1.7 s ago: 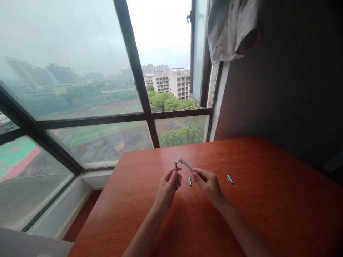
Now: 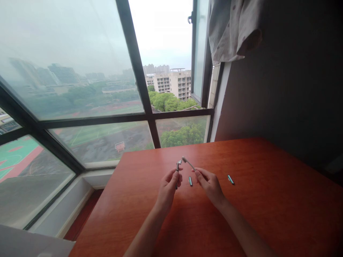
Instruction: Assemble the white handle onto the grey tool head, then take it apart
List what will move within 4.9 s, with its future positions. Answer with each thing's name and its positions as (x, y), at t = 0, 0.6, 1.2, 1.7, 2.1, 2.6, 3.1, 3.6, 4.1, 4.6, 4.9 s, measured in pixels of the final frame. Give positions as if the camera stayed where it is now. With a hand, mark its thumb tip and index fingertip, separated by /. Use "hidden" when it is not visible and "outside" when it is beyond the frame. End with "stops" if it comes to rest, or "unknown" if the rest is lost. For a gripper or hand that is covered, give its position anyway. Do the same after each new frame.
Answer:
grey metal razor handle: (177, 173) (176, 174) (175, 170) stops
left hand: (178, 172)/(182, 170) (177, 172)/(181, 168) (177, 171)/(180, 167) (176, 172)/(178, 169) stops

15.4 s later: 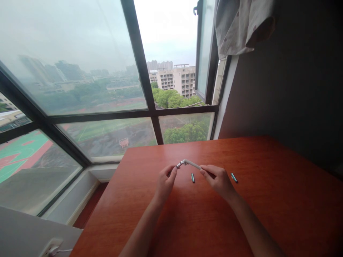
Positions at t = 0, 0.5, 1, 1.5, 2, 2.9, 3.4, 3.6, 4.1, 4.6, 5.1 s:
left hand: (177, 169)/(181, 169) (176, 167)/(180, 168) (181, 169)/(185, 171) (182, 169)/(186, 171) (181, 169)/(182, 167) (180, 169)/(182, 167) (179, 169)/(180, 166) (184, 171)/(185, 169) (181, 170)/(182, 167) (180, 170)/(183, 168) (177, 168)/(179, 166)
right hand: (203, 171)/(198, 170) (202, 172)/(198, 170) (201, 171)/(198, 169) (201, 170)/(198, 168) (201, 169)/(195, 169) (200, 171)/(195, 177) (202, 169)/(196, 174) (201, 169)/(196, 174) (201, 169)/(196, 172) (201, 169)/(196, 173) (200, 170)/(196, 176)

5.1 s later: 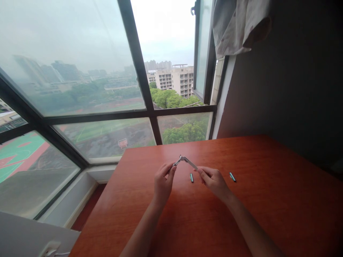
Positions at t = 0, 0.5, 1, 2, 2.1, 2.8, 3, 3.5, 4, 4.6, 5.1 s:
right hand: (199, 170)/(195, 176) (200, 169)/(195, 174) (200, 169)/(195, 174) (199, 170)/(194, 175) (199, 170)/(194, 176) (200, 169)/(196, 176) (200, 169)/(196, 176) (200, 169)/(197, 175) (200, 168)/(200, 178) (199, 169)/(194, 168) (199, 169)/(196, 175)

